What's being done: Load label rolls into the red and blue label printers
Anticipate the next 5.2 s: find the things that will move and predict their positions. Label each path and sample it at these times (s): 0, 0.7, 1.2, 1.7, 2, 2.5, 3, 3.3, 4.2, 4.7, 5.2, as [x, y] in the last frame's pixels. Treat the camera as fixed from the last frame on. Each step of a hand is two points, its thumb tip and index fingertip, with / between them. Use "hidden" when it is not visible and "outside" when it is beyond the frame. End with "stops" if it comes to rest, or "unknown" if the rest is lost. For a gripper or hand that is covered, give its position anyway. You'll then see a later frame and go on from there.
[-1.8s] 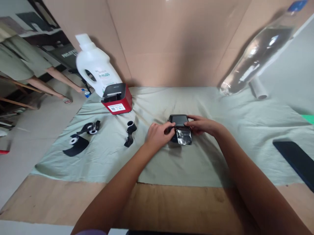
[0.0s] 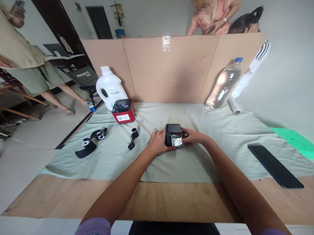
blue label printer: [173, 134] [208, 113] [213, 116] stops
red label printer: [124, 112] [124, 112] [124, 112] [124, 112] [123, 110] [159, 112] [172, 131] [173, 131] [173, 133] stops
black label roll: [177, 139] [212, 113] [219, 115] stops
left hand: [175, 148]/[169, 130] [210, 122]/[203, 111] [208, 124]/[199, 112] [108, 108]/[110, 109] [116, 112]/[116, 109] [151, 120]/[147, 109] [164, 140]/[160, 127] [164, 141]/[162, 130] [162, 132]/[161, 135] [160, 133]/[162, 131] [160, 133]/[162, 131]
right hand: [178, 143]/[175, 130] [210, 120]/[211, 112] [223, 121]/[224, 111] [160, 115]/[159, 106] [121, 118]/[128, 102] [156, 125]/[171, 103] [170, 143]/[185, 123] [171, 144]/[184, 124] [172, 144]/[181, 126] [173, 143]/[182, 124] [173, 144]/[184, 123]

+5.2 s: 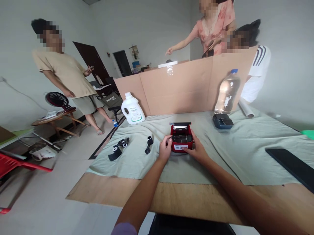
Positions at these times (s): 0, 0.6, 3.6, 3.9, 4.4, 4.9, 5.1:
black label roll: [150, 142] [150, 142] [150, 142] [149, 137] [166, 122] [179, 131] [180, 132]
black label roll: hidden [182, 140] [145, 136] stops
left hand: [170, 139]/[172, 137] [171, 139]/[173, 136] [173, 140]/[174, 135] [173, 141]/[174, 136] [167, 133]/[159, 127] [175, 136]/[179, 130] [179, 137]/[182, 135]
right hand: [182, 147]/[190, 129] [187, 129]/[184, 130] [149, 134]/[146, 133] [151, 138]/[147, 136] [172, 125]/[170, 123] [181, 127]/[180, 125] [182, 128]/[179, 129]

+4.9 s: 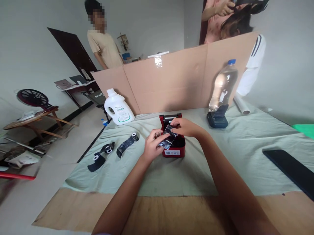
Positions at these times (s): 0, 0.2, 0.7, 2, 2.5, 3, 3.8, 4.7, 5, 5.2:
left hand: [164, 141]/[169, 135] [169, 142]/[173, 140] [169, 140]/[171, 139] [161, 135]/[161, 125] [162, 135]/[163, 126] [163, 136]/[163, 126] [163, 137]/[163, 126] [163, 138]/[164, 127] [162, 135]/[164, 127] [163, 139]/[163, 127]
right hand: [172, 131]/[170, 128] [172, 131]/[169, 132] [172, 133]/[172, 136] [181, 136]/[179, 124] [182, 134]/[180, 125] [181, 134]/[180, 125] [181, 134]/[178, 124] [181, 135]/[177, 125] [181, 133]/[176, 125] [181, 137]/[177, 126]

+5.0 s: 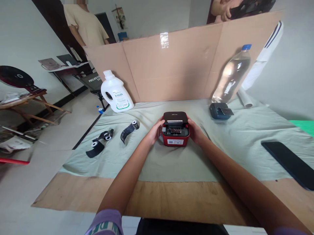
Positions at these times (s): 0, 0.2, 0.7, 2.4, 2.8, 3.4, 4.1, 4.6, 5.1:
blue label printer: [220, 112] [220, 112] [220, 112] [220, 112] [220, 112] [220, 112] [201, 116] [180, 128] [181, 130]
red label printer: [175, 129] [175, 127] [175, 128] [128, 110] [127, 112] stops
black label roll: [131, 128] [132, 126] [135, 122] [123, 143] stops
black label roll: [226, 111] [226, 111] [226, 111] [226, 111] [226, 111] [226, 111] [210, 110] [184, 120] [184, 119]
left hand: [165, 122]/[167, 114] [166, 126]/[166, 114] [140, 124]/[139, 117] [117, 109]/[120, 113] [114, 112]/[118, 112] [183, 158]/[189, 149] [192, 176]/[200, 162] [184, 165]/[189, 165] [173, 125]/[171, 120]

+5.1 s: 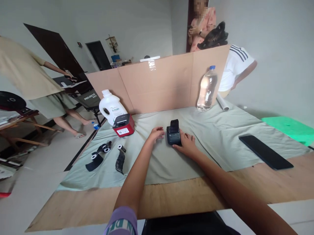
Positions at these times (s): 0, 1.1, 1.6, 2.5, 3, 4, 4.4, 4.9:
blue label printer: [173, 136] [174, 137] [174, 136] [174, 135] [175, 135] [175, 135] [174, 134] [174, 125]
black label roll: [121, 154] [121, 154] [121, 154] [121, 154] [121, 154] [121, 154] [119, 155] [157, 139]
black label roll: [174, 126] [174, 129] [174, 129] [174, 129] [174, 130] [142, 142] [143, 139] [143, 139]
left hand: [166, 132]/[164, 128] [169, 132]/[166, 130] [166, 133]/[167, 130] [167, 126]/[171, 131] [172, 133]/[172, 130] [145, 138]/[140, 138] [126, 146]/[123, 143] [156, 140]/[155, 132]
right hand: [174, 145]/[179, 129] [176, 143]/[180, 129] [176, 143]/[179, 130] [176, 143]/[179, 130] [176, 144]/[179, 130] [176, 143]/[179, 130] [176, 143]/[179, 129] [160, 136]/[159, 134]

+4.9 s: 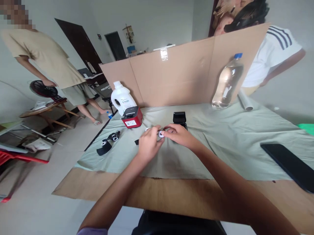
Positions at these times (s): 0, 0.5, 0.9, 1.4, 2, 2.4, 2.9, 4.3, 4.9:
blue label printer: [180, 121] [180, 121] [180, 121] [175, 125] [175, 127] [175, 127] [173, 129] [164, 131] [169, 123]
black label roll: [160, 134] [178, 124] [178, 129] [179, 130] [180, 133] [181, 135] [181, 136] [183, 139] [183, 139]
left hand: [160, 136]/[159, 127] [175, 145]/[179, 136] [181, 151]/[186, 140] [179, 143]/[183, 136] [182, 146]/[173, 136] [182, 143]/[177, 138] [185, 148]/[184, 147] [176, 131]/[174, 128] [177, 128]/[176, 122]
right hand: [164, 132]/[164, 130] [182, 124]/[178, 122] [182, 124]/[177, 123] [184, 118]/[185, 110] [184, 118]/[183, 112] [183, 117]/[183, 113] [183, 124]/[180, 120] [177, 129]/[180, 123] [183, 127]/[183, 121]

